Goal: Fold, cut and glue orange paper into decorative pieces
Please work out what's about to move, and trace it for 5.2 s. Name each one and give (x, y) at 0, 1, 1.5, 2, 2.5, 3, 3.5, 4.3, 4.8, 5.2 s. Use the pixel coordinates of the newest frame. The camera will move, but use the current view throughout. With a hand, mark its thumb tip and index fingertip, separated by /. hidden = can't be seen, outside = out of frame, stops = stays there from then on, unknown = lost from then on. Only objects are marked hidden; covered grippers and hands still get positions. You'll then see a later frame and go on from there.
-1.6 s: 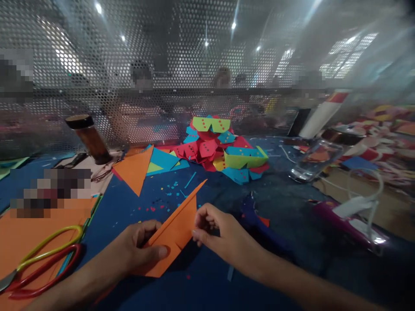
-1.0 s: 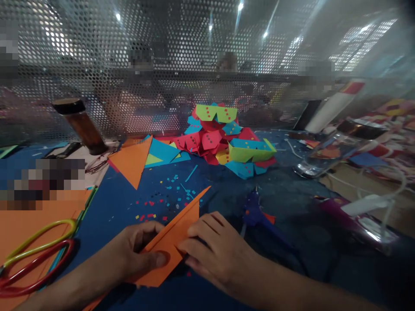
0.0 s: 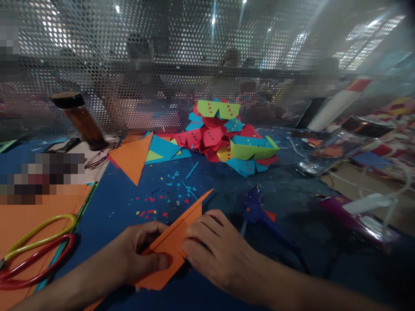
left hand: (175, 257)/(177, 245) (166, 270)/(176, 266) (166, 276)/(175, 267) (172, 284)/(177, 268) (171, 282)/(176, 267) (173, 281)/(177, 266) (173, 281)/(180, 264) stops
right hand: (189, 248)/(184, 248) (186, 248)/(187, 251) (188, 246)/(190, 251) (188, 244)/(190, 251) (190, 243)/(191, 248) (191, 244)/(191, 248) (190, 243)/(191, 247) (189, 254)/(184, 252) (193, 260)/(190, 260) (196, 263)/(191, 260)

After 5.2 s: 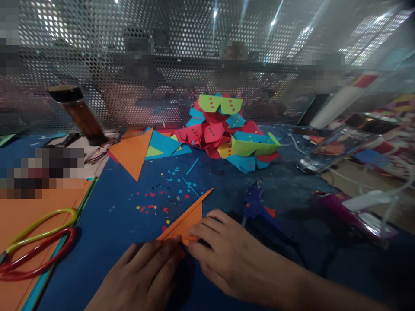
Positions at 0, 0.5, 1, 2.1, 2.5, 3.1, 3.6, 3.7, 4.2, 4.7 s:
left hand: (173, 272)/(183, 257) (172, 273)/(182, 257) (173, 275)/(183, 255) (169, 276)/(177, 267) (168, 276)/(175, 265) (169, 277)/(177, 265) (168, 276)/(178, 264) (169, 277)/(177, 266) (166, 276)/(175, 268) (166, 278)/(175, 269)
right hand: (197, 257)/(192, 254) (198, 256)/(195, 253) (195, 255)/(191, 253) (192, 250)/(178, 244) (195, 253)/(185, 250) (199, 255)/(193, 253) (201, 253)/(196, 253) (200, 253)/(194, 252) (200, 249)/(186, 249) (199, 254)/(192, 251)

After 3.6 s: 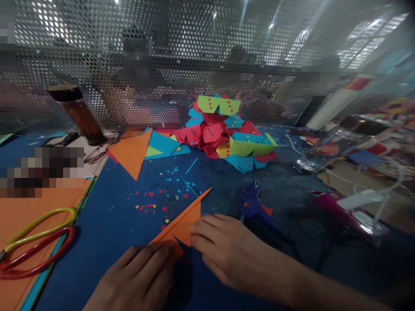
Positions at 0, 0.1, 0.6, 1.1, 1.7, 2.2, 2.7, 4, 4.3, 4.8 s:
left hand: (167, 273)/(177, 262) (168, 274)/(176, 263) (165, 273)/(173, 266) (165, 274)/(174, 266) (169, 274)/(178, 258) (162, 268)/(176, 250) (160, 264)/(172, 254) (166, 248)/(171, 252) (164, 244)/(169, 255) (161, 246)/(168, 251)
right hand: (199, 250)/(194, 250) (199, 251)/(193, 250) (198, 247)/(185, 247) (197, 251)/(190, 249) (193, 213)/(185, 207) (195, 213)/(199, 216) (193, 219)/(201, 220) (201, 227)/(202, 233) stops

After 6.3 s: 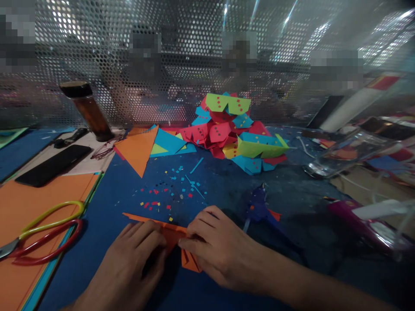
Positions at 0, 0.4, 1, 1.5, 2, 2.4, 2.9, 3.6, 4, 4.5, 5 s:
folded orange paper: (174, 235) (174, 235) (174, 235) (174, 235) (174, 236) (175, 236) (174, 237) (166, 236) (170, 241) stops
left hand: (161, 244)/(167, 250) (163, 245)/(172, 248) (157, 265)/(173, 253) (159, 267)/(172, 258) (158, 268)/(170, 260) (158, 274)/(170, 262) (161, 269)/(169, 265) (162, 272)/(167, 271) (162, 274)/(168, 272) (161, 278)/(166, 273) (160, 279)/(166, 271)
right hand: (193, 252)/(178, 244) (191, 252)/(181, 246) (191, 252)/(180, 245) (191, 253)/(178, 244) (186, 260)/(177, 250) (186, 260)/(178, 249) (186, 259)/(177, 249) (177, 243)/(172, 242) (184, 240)/(173, 236) (186, 238)/(174, 236) (169, 252)/(172, 236)

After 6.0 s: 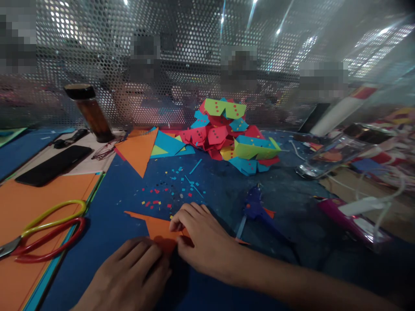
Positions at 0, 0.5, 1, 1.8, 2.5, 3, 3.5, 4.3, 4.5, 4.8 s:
folded orange paper: (172, 236) (174, 237) (174, 237) (176, 235) (177, 231) (187, 202) (186, 196) (182, 194) stops
left hand: (163, 267)/(168, 268) (169, 273)/(168, 266) (167, 268)/(167, 269) (168, 265)/(166, 271) (161, 248)/(164, 257) (173, 214)/(179, 205) (189, 198)/(182, 214) (187, 199)/(186, 209) (187, 198)/(183, 211) (187, 198)/(185, 206)
right hand: (185, 236)/(174, 232) (178, 242)/(173, 232) (173, 249)/(173, 234) (187, 228)/(182, 223) (188, 225)/(191, 224) (197, 195)/(201, 197) (196, 195)/(197, 196) (194, 199)/(193, 198) (194, 200)/(193, 200) (193, 203)/(191, 203)

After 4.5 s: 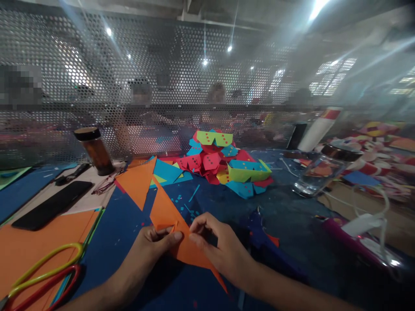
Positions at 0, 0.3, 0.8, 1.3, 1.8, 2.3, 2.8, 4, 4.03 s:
folded orange paper: (180, 229) (177, 227) (165, 223) (169, 221) (170, 225) (170, 225) (168, 222) (169, 216) (169, 216)
left hand: (185, 232)/(182, 247) (185, 232)/(184, 241) (177, 222)/(178, 227) (179, 225)/(178, 229) (184, 238)/(179, 240) (186, 239)/(180, 239) (187, 240)/(178, 240) (187, 238)/(182, 245) (187, 238)/(183, 245)
right hand: (193, 233)/(192, 233) (193, 237)/(191, 237) (195, 240)/(186, 244) (192, 249)/(184, 248) (190, 251)/(185, 250) (188, 253)/(185, 249) (186, 250)/(186, 249) (185, 248)/(188, 240) (185, 248)/(188, 240)

